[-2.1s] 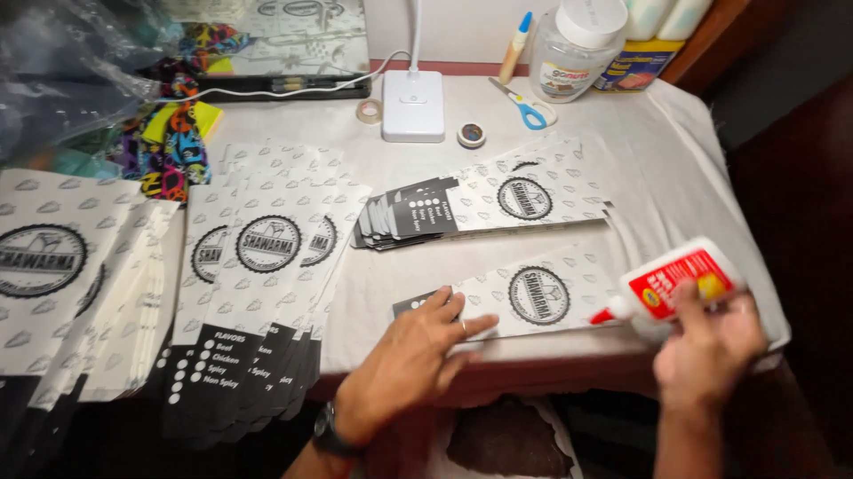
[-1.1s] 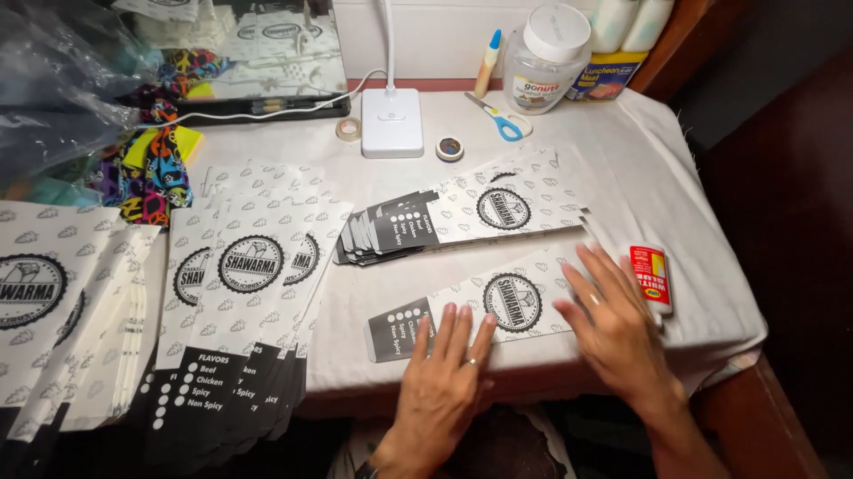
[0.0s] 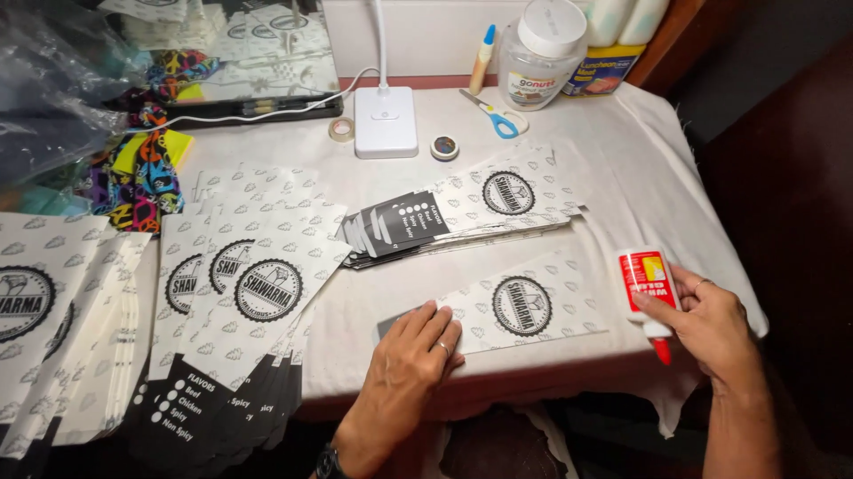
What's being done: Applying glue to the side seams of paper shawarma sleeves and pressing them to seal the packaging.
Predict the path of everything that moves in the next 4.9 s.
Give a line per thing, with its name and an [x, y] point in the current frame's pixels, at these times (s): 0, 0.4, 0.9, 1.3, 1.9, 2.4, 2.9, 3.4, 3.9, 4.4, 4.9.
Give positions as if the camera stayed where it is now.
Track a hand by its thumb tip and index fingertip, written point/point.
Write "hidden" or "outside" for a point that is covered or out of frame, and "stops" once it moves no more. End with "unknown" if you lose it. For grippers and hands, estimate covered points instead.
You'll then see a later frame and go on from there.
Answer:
white glue bottle with red label: [649, 293] [691, 307] [677, 311] [613, 325] [465, 341] [639, 297] [655, 306] [655, 306] [655, 306] [657, 319] [675, 346]
paper shawarma sleeve: [496, 309] [497, 305] [497, 303] [496, 303] [491, 295] [491, 312] [496, 311] [459, 346] [220, 301] stops
paper shawarma sleeve: [484, 201] [484, 201] [484, 201] [484, 201] [484, 201] [484, 201] [484, 201] [484, 201] [481, 299] [486, 318] [492, 317]
left hand: [462, 349]/[456, 321] [437, 331]/[438, 341] [437, 312]/[429, 319] [436, 306]/[429, 315] [435, 300]/[426, 319] [460, 344]/[449, 333] [379, 377]/[397, 316] [399, 381]/[399, 366] [280, 323]/[281, 308] [469, 364]/[461, 335] [445, 330]/[437, 334]
right hand: [640, 300]/[672, 269] [694, 317]/[709, 304] [671, 318]/[708, 310] [611, 335]/[642, 322] [469, 351]/[483, 329] [646, 300]/[648, 276] [570, 375]/[608, 312] [533, 254]/[530, 228] [491, 328]/[479, 312] [640, 307]/[653, 298] [689, 355]/[733, 332]

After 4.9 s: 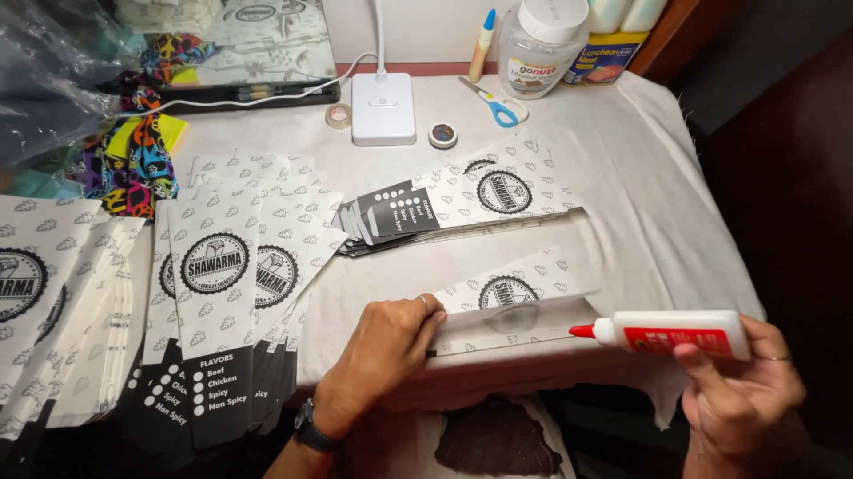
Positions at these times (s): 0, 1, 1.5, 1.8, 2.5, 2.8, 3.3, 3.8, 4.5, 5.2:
white glue bottle with red label: [669, 334] [553, 336] [422, 348] [625, 306] [657, 303] [657, 303] [657, 303] [660, 300] [715, 336] [676, 335]
paper shawarma sleeve: [486, 303] [483, 292] [479, 287] [479, 312] [482, 311] [475, 311] [350, 294] [244, 269] stops
paper shawarma sleeve: [480, 198] [480, 198] [480, 198] [480, 198] [480, 198] [480, 198] [502, 250] [487, 313] [491, 318] [491, 301]
left hand: [440, 316]/[431, 320] [427, 296]/[426, 312] [423, 295]/[423, 309] [448, 339]/[448, 340] [372, 389]/[431, 342] [425, 372]/[387, 333] [290, 327]/[274, 304] [389, 336]/[405, 311] [448, 352]/[446, 344] [431, 311]/[428, 320]
right hand: [683, 343]/[728, 321] [560, 343]/[588, 326] [432, 359]/[456, 333] [657, 295]/[665, 298] [530, 386]/[555, 321] [562, 292]/[576, 268] [543, 284]/[510, 267] [647, 310]/[689, 278] [721, 345]/[733, 341] [668, 337]/[707, 325]

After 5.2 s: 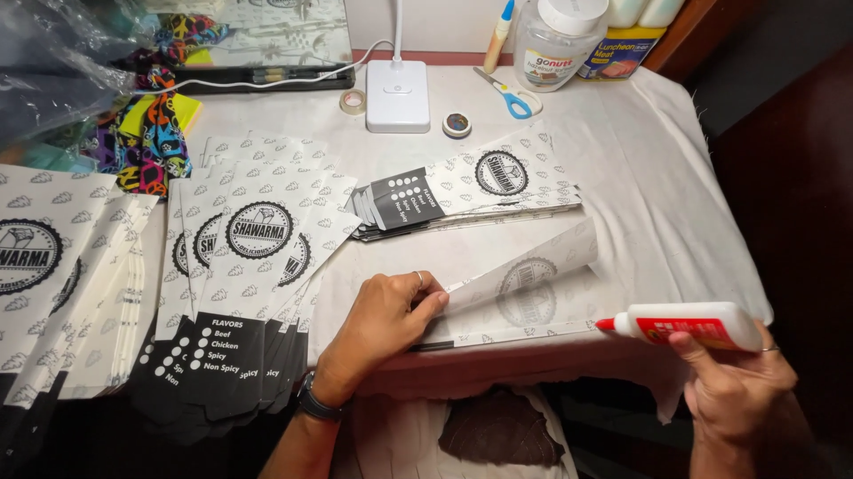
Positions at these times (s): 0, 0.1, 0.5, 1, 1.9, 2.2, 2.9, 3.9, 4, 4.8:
white glue bottle with red label: [685, 327] [653, 325] [471, 339] [676, 278] [666, 277] stops
paper shawarma sleeve: [503, 289] [504, 287] [498, 271] [502, 303] [491, 324] [528, 356] [491, 304] [484, 295] stops
left hand: [442, 296]/[438, 306] [442, 294]/[439, 305] [435, 285]/[431, 299] [463, 353]/[455, 324] [420, 335]/[435, 333] [445, 347]/[441, 343] [432, 325]/[428, 319] [454, 357]/[462, 321] [441, 349]/[459, 320] [431, 348]/[458, 320]
right hand: [676, 330]/[715, 319] [646, 332]/[686, 321] [463, 356]/[484, 327] [688, 270]/[730, 269] [578, 358]/[545, 318] [594, 342]/[587, 323] [553, 340]/[545, 327] [467, 389]/[477, 320] [476, 388]/[489, 316] [575, 271]/[570, 237]

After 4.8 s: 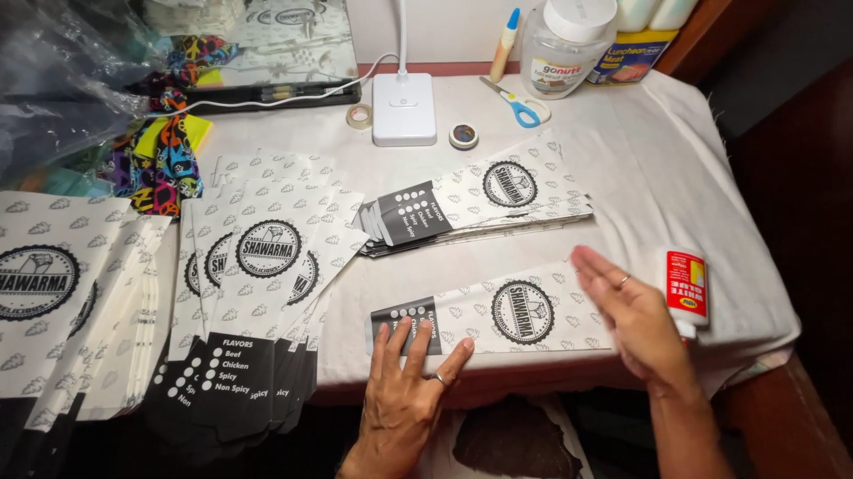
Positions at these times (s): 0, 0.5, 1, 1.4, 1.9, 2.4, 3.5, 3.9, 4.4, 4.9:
white glue bottle with red label: [686, 290] [686, 290] [686, 290] [686, 290] [686, 290] [683, 298] [700, 311] [532, 337] [590, 309] [689, 300]
paper shawarma sleeve: [496, 315] [493, 313] [497, 317] [492, 319] [266, 253] [255, 266] stops
paper shawarma sleeve: [485, 193] [485, 193] [485, 193] [485, 193] [508, 264] [512, 304] [510, 297] [507, 286] [500, 305] [511, 311]
left hand: [441, 372]/[468, 343] [522, 323]/[522, 292] [406, 336]/[397, 299] [496, 388]/[474, 323] [217, 302]/[186, 269] [463, 349]/[457, 320] [443, 306]/[434, 313] [437, 298]/[434, 308] [455, 339]/[458, 322] [441, 358]/[482, 342]
right hand: [589, 289]/[583, 252] [533, 327]/[540, 270] [533, 330]/[545, 270] [549, 254]/[552, 225] [577, 303]/[543, 279] [669, 292]/[729, 256] [698, 315]/[739, 299] [535, 346]/[564, 322] [607, 317]/[635, 296] [552, 345]/[542, 307]

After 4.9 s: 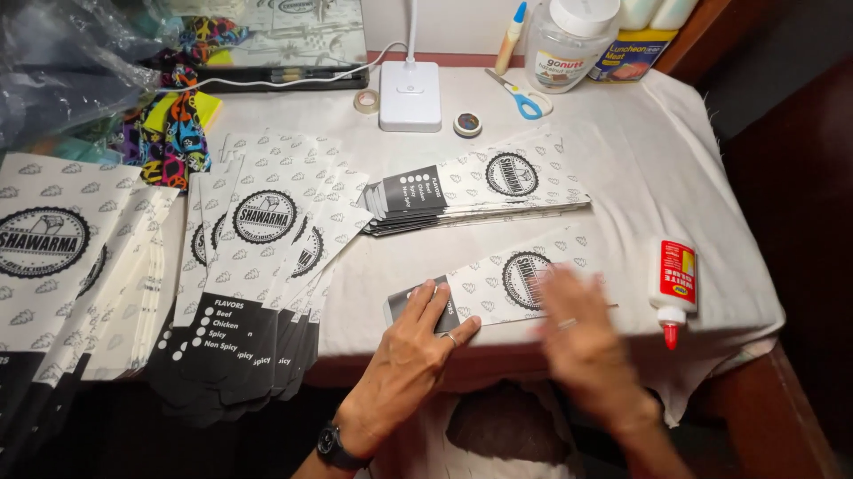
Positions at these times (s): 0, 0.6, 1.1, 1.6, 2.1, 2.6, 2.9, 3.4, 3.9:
white glue bottle with red label: [674, 282] [674, 282] [674, 282] [674, 282] [681, 286] [616, 305] [678, 297] [628, 301] [457, 314]
paper shawarma sleeve: [507, 287] [506, 287] [374, 276] [263, 252] stops
paper shawarma sleeve: [486, 181] [486, 181] [486, 177] [513, 278] [513, 286] [516, 279] [517, 276] [515, 276] [511, 263]
left hand: [438, 332]/[477, 318] [446, 350]/[405, 314] [318, 296]/[314, 310] [396, 299]/[414, 278] [467, 329]/[461, 301] [453, 292]/[447, 294] [450, 288]/[446, 292] [450, 285]/[444, 292] [441, 281]/[440, 286]
right hand: [545, 324]/[536, 286] [582, 329]/[612, 287] [516, 210]/[507, 180] [552, 324]/[545, 305] [677, 287]/[691, 265] [617, 313]/[649, 295] [676, 301]/[714, 287] [630, 309]/[663, 294] [460, 326]/[483, 298]

